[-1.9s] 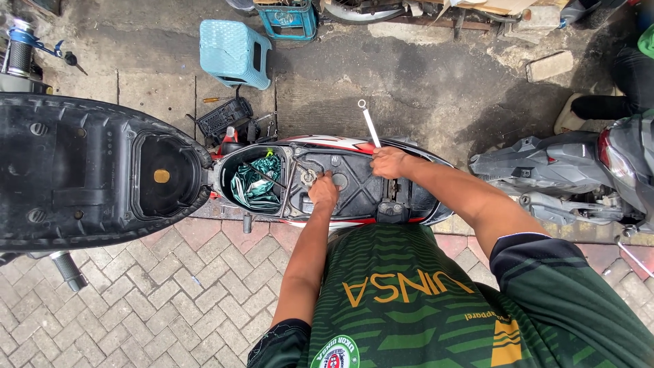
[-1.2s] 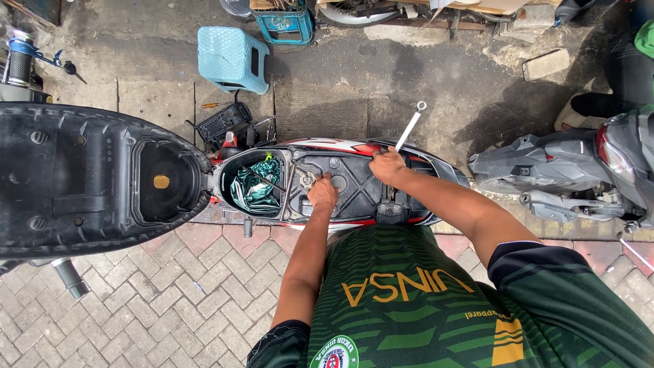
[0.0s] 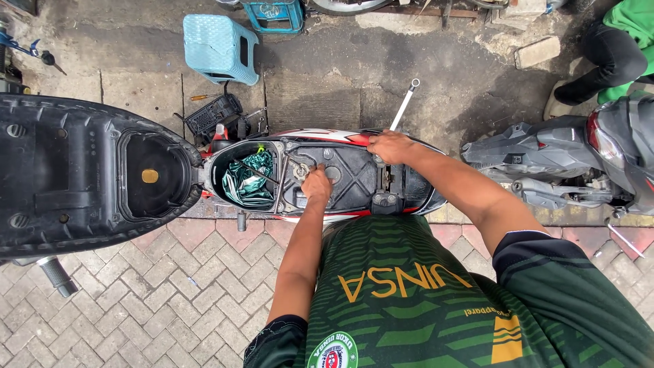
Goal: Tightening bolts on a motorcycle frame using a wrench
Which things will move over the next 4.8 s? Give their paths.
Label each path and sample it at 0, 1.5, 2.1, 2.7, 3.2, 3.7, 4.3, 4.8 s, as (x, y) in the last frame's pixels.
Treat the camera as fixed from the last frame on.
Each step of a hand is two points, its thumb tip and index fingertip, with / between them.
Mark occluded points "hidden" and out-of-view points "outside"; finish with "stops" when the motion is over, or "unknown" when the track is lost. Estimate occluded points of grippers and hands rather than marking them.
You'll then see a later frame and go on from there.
silver ring wrench: (401, 110) (421, 152) (420, 158) (419, 167) (400, 117) (409, 111) (379, 119) (369, 125)
right hand: (377, 152)/(375, 154) (375, 169)/(372, 152) (373, 161)/(379, 153) (375, 162)/(376, 149) (373, 155)/(370, 152) (378, 146)/(376, 145) (368, 164)/(370, 163) (368, 167)/(371, 164)

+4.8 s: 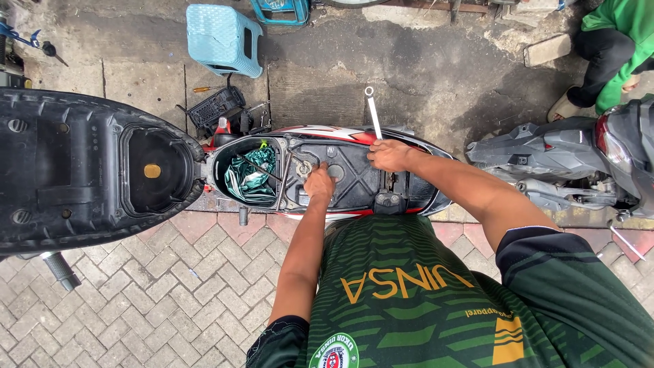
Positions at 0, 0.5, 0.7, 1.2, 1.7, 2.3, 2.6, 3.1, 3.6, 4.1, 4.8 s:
silver ring wrench: (376, 122) (411, 125) (425, 147) (417, 134) (408, 120) (381, 119) (390, 116) (391, 116) (401, 118) (398, 117) (390, 120)

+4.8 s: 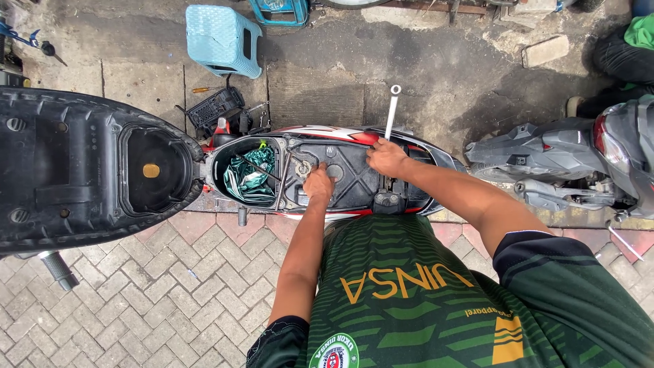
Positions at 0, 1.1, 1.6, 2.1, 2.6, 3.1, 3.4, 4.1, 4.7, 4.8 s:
silver ring wrench: (390, 120) hidden (395, 117) (381, 116) (398, 118) (423, 150) (424, 152) (419, 154) (410, 181) (405, 184)
right hand: (373, 161)/(374, 162) (377, 159)/(375, 148) (373, 157)/(370, 156) (369, 164)/(372, 162) (371, 159)/(369, 157) (370, 154)/(378, 150) (378, 160)/(380, 149) (397, 161)/(392, 155) (389, 171)/(391, 165) (389, 176)/(390, 167)

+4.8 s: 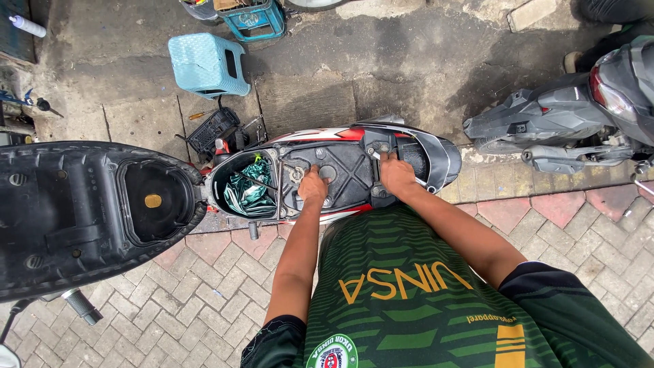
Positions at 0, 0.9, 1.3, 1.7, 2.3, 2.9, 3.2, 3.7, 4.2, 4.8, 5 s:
silver ring wrench: (403, 173) (388, 184) (376, 187) (373, 192) (381, 171) (403, 117) (408, 122) (407, 124) (409, 124) (394, 120) (389, 118)
right hand: (385, 167)/(385, 158) (377, 162)/(373, 173) (372, 166)/(365, 176) (371, 166)/(364, 175) (373, 148)/(365, 156) (373, 125)/(378, 128) (382, 140)/(387, 137) (382, 141)/(385, 138) (380, 140)/(385, 138) (378, 147)/(381, 140) (377, 146)/(380, 139)

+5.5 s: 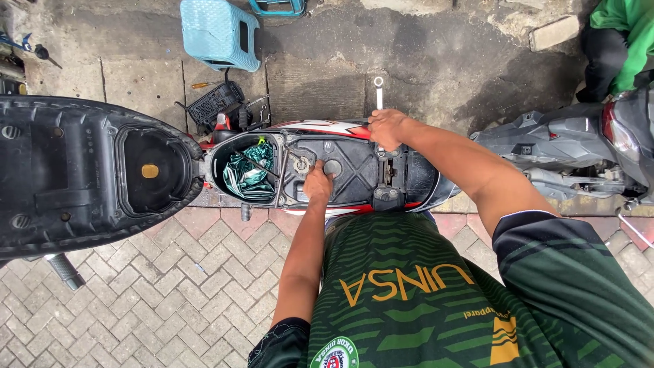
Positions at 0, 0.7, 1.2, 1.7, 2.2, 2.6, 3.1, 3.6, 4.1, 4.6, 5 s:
silver ring wrench: (380, 117) (362, 126) (364, 127) (365, 126) (374, 118) (375, 116) (363, 118) (393, 118) (384, 119) (405, 116) (417, 123)
right hand: (383, 145)/(383, 138) (363, 127)/(367, 120) (367, 131)/(369, 122) (377, 149)/(375, 137) (378, 151)/(380, 138) (379, 157)/(381, 147) (373, 153)/(373, 150) (395, 156)/(398, 150) (392, 155)/(392, 152) (395, 155)/(396, 149) (394, 155)/(400, 150)

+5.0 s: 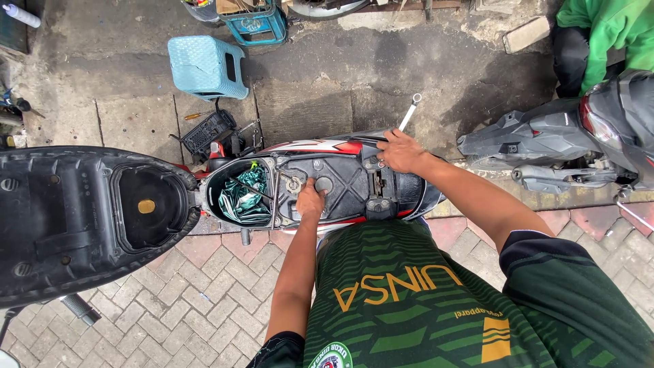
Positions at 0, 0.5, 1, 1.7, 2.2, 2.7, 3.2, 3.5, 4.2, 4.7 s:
silver ring wrench: (400, 131) (401, 129) (398, 128) (383, 124) (403, 137) (367, 176) (357, 196) (363, 197) (347, 185) (348, 150)
left hand: (325, 192)/(316, 184) (324, 192)/(316, 185) (324, 191)/(316, 184) (325, 190)/(317, 183) (325, 191)/(316, 184) (362, 191)/(356, 191) (345, 218)/(347, 216) (357, 221)/(354, 212) (329, 197)/(325, 197) (325, 131)/(323, 131)
right hand: (381, 164)/(386, 159) (387, 162)/(387, 157) (382, 165)/(389, 158) (379, 162)/(385, 154) (363, 148)/(368, 147) (369, 142)/(371, 148) (365, 177)/(364, 177) (373, 174)/(371, 175) (371, 169)/(368, 169) (372, 162)/(365, 163)

